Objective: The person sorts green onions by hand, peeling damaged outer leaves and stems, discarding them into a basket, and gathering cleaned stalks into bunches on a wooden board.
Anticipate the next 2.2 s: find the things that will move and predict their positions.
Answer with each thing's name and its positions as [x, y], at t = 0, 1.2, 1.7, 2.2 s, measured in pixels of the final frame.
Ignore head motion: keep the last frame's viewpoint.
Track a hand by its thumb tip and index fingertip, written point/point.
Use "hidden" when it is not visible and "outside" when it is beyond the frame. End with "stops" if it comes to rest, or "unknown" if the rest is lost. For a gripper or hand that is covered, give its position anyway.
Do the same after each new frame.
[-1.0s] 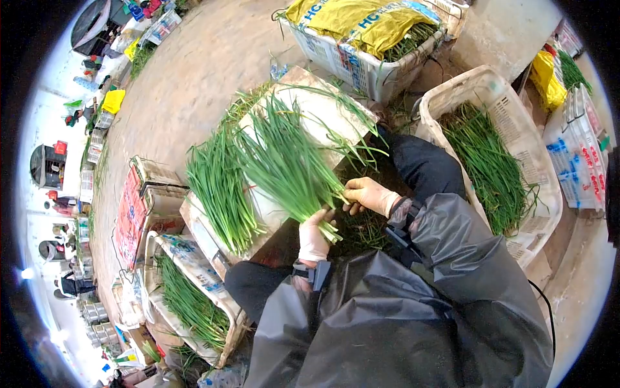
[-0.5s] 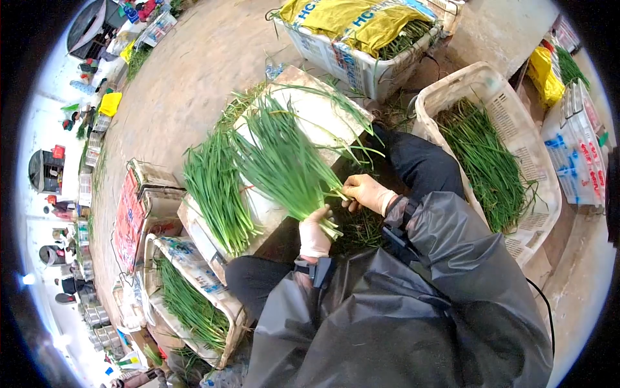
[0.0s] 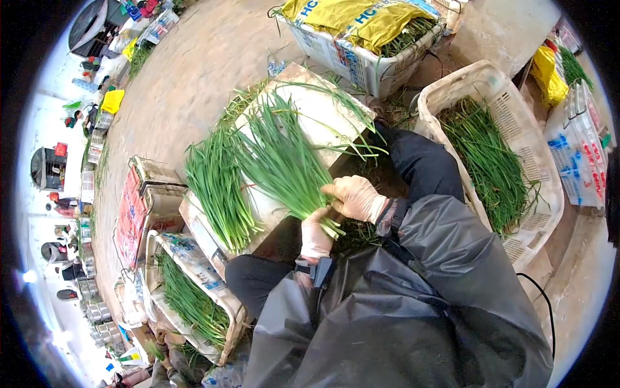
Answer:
right hand: [335, 202]/[331, 193] [326, 164]/[325, 166] [315, 190]/[317, 196] [331, 196]/[326, 179]

